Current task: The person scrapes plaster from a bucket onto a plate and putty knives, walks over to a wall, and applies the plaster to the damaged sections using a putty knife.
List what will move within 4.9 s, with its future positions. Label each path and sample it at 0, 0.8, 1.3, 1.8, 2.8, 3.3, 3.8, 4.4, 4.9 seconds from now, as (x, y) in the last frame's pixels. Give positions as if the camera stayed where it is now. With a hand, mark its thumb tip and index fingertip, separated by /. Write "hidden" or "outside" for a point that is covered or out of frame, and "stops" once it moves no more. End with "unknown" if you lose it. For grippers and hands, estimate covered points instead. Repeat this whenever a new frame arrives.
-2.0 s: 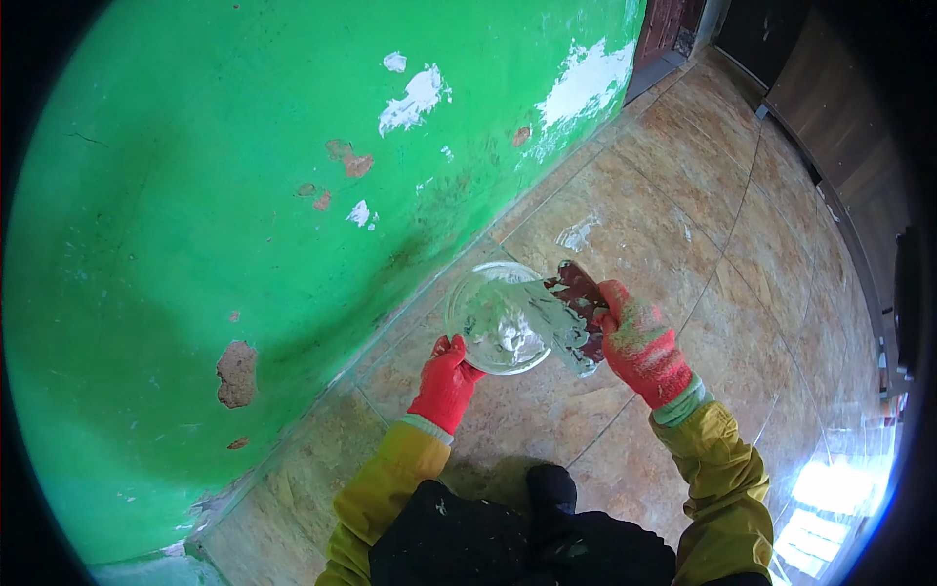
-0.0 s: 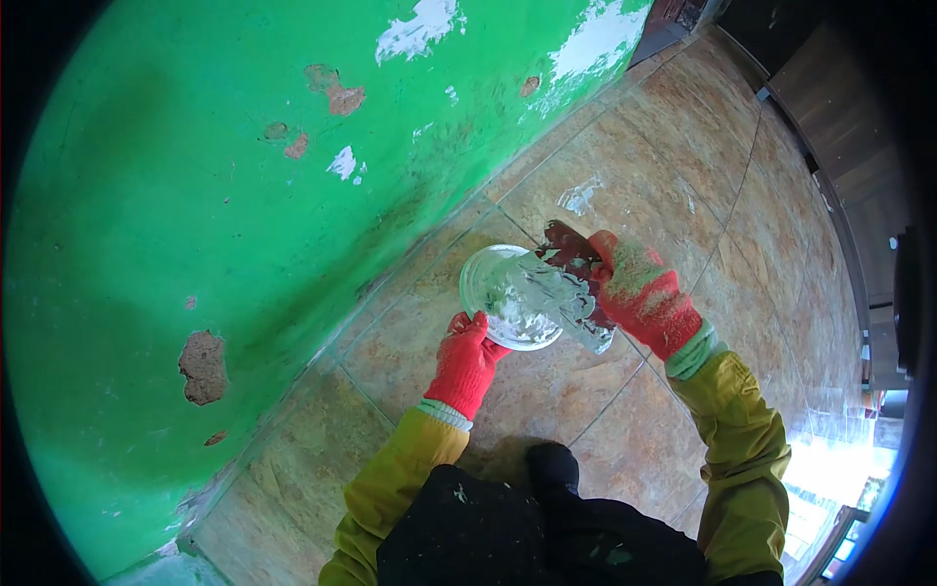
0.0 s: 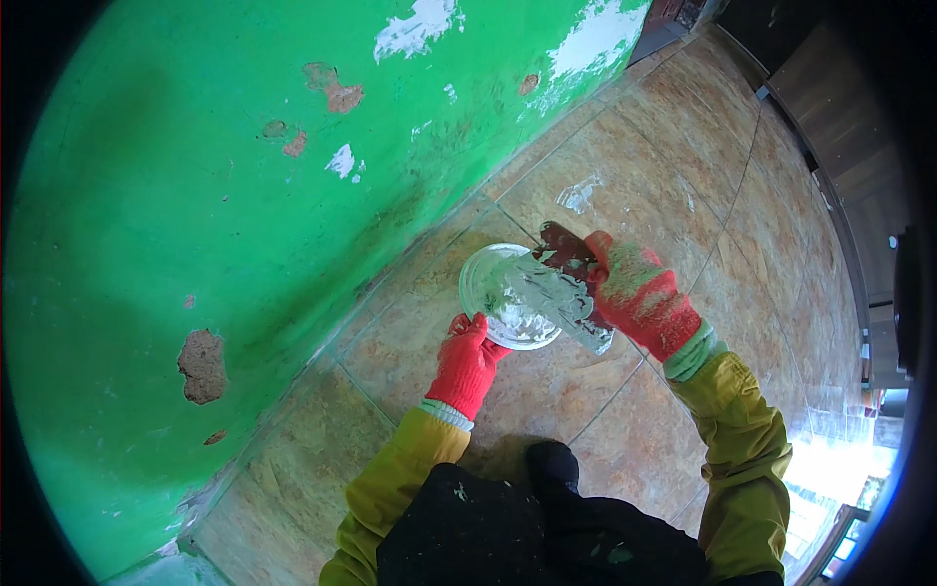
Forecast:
wide putty knife with red-brown handle: (568, 287) (566, 344) (578, 344) (623, 366) (604, 366) (591, 379) (593, 370) (593, 387) (583, 385)
round white plastic plate with plaster: (511, 296) (522, 310) (530, 317) (535, 326) (519, 301) (520, 300) (522, 301) (524, 307) (526, 309)
left hand: (484, 314)/(491, 305) (499, 340)/(508, 330) (513, 353)/(511, 341) (506, 348)/(516, 345) (508, 341)/(509, 320) (508, 336)/(513, 324) (510, 341)/(516, 334) (514, 345)/(520, 337) (516, 351)/(522, 350)
right hand: (602, 271)/(593, 258) (602, 354)/(598, 340) (615, 365)/(607, 341) (657, 367)/(652, 350) (637, 363)/(634, 348) (624, 372)/(618, 357) (625, 366)/(621, 344) (620, 379)/(615, 362) (614, 381)/(609, 362)

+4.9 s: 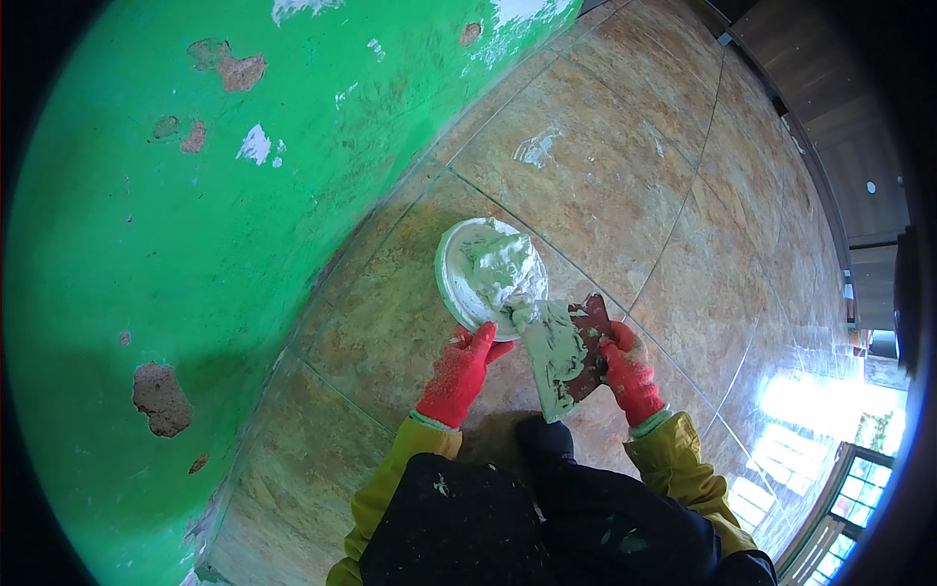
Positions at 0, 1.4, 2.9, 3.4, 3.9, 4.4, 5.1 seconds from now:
wide putty knife with red-brown handle: (565, 352) (503, 139) (459, 60) (477, 78) (459, 47) (478, 85) (463, 52)
round white plastic plate with plaster: (492, 278) (493, 257) stops
left hand: (488, 325)/(494, 322) (409, 322)/(415, 335) (378, 410)/(391, 406) (364, 424)/(379, 417) (370, 421)/(382, 414) (366, 421)/(382, 415) (365, 427)/(379, 422)
right hand: (598, 343)/(589, 324) (541, 165)/(533, 143) (446, 124)/(472, 66) (477, 95)/(501, 68) (423, 94)/(451, 28) (477, 127)/(492, 85) (418, 100)/(450, 38)

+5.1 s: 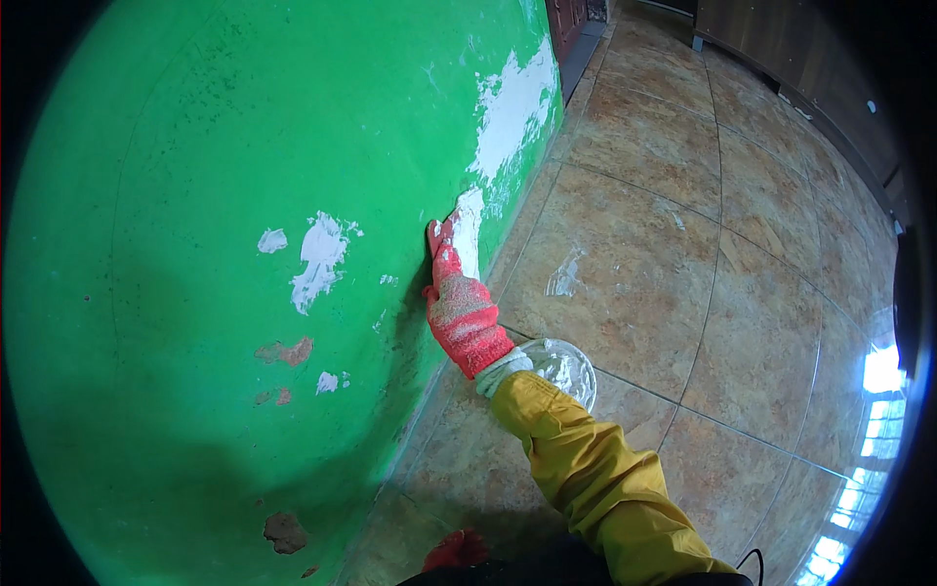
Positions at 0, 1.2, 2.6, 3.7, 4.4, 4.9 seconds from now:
wide putty knife with red-brown handle: (460, 234) (490, 235) (476, 249) (479, 245) (456, 267) (491, 237)
left hand: (455, 537)/(468, 532) (409, 476)/(407, 446) (445, 475)/(447, 443) stops
right hand: (439, 287)/(443, 228) (498, 277)/(510, 236) (509, 302)/(500, 271) (491, 297)/(493, 254) (445, 327)/(450, 278) (493, 287)/(506, 248)

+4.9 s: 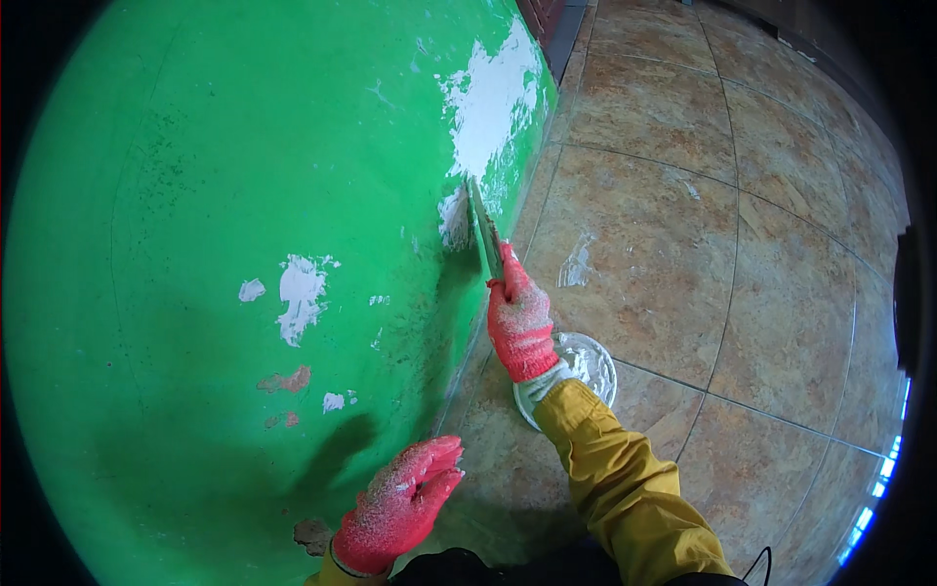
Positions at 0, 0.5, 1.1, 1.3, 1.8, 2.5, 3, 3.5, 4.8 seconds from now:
wide putty knife with red-brown handle: (488, 237) (468, 250) (461, 272) (487, 264) (461, 241) (455, 264) (467, 271) (485, 308) (457, 225)
left hand: (451, 478)/(452, 446) (453, 477)/(456, 444) (456, 473)/(456, 441) (448, 479)/(451, 447) (452, 485)/(453, 452) (460, 476)/(461, 443) (456, 429)/(453, 411) (539, 351)/(502, 356) (445, 506)/(425, 480)
right hand: (497, 288)/(505, 246) (478, 309)/(469, 269) (483, 333)/(481, 290) (496, 307)/(509, 265) (453, 301)/(461, 251) (436, 318)/(438, 271) (466, 331)/(466, 279) (516, 370)/(517, 333) (439, 279)/(462, 240)

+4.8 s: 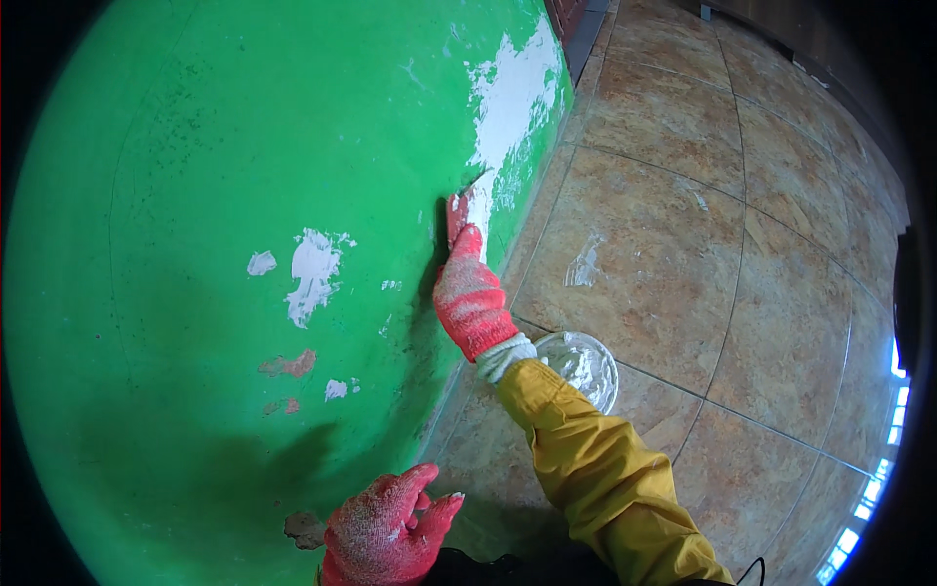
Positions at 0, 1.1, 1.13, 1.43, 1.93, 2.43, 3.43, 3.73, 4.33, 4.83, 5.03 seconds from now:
wide putty knife with red-brown handle: (471, 217) (485, 250) (490, 248) (493, 223) (505, 224) (492, 237) (477, 232) (466, 248) (501, 255) (473, 241) (478, 250)
left hand: (453, 502)/(434, 474) (509, 485)/(493, 452) (506, 487)/(489, 455) (499, 493)/(476, 464) (479, 506)/(462, 475) (477, 505)/(461, 472) (473, 507)/(457, 476) (472, 503)/(457, 473) (482, 513)/(464, 480) stops
right hand: (449, 270)/(474, 233) (489, 312)/(495, 280) (497, 310)/(506, 272) (500, 288)/(504, 232) (519, 281)/(519, 238) (507, 297)/(495, 251) (475, 288)/(479, 245) (459, 305)/(465, 257) (497, 306)/(514, 258) (470, 299)/(476, 256) (481, 315)/(486, 271)

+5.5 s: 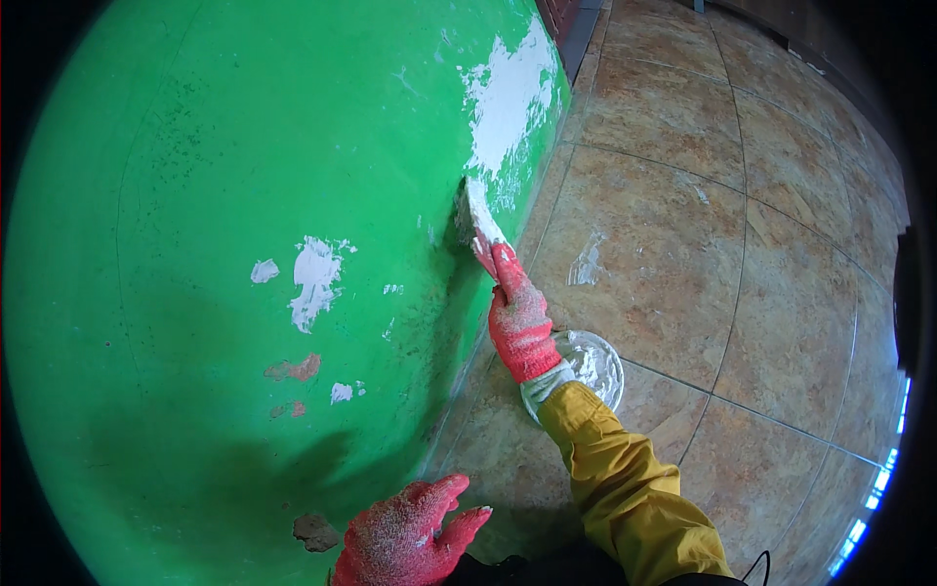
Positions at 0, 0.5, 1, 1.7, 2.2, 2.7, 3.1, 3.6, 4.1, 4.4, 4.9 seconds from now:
wide putty knife with red-brown handle: (486, 231) (485, 260) (506, 239) (501, 252) (502, 244) (473, 231) (463, 250) (479, 269) (499, 248) (494, 269) (491, 251)
right hand: (505, 290)/(500, 247) (514, 321)/(503, 283) (522, 275)/(517, 240) (530, 289)/(519, 254) (512, 289)/(514, 251) (459, 294)/(477, 242) (446, 306)/(464, 256) (478, 321)/(492, 274) (512, 285)/(509, 245) (507, 310)/(505, 273) (494, 294)/(503, 254)

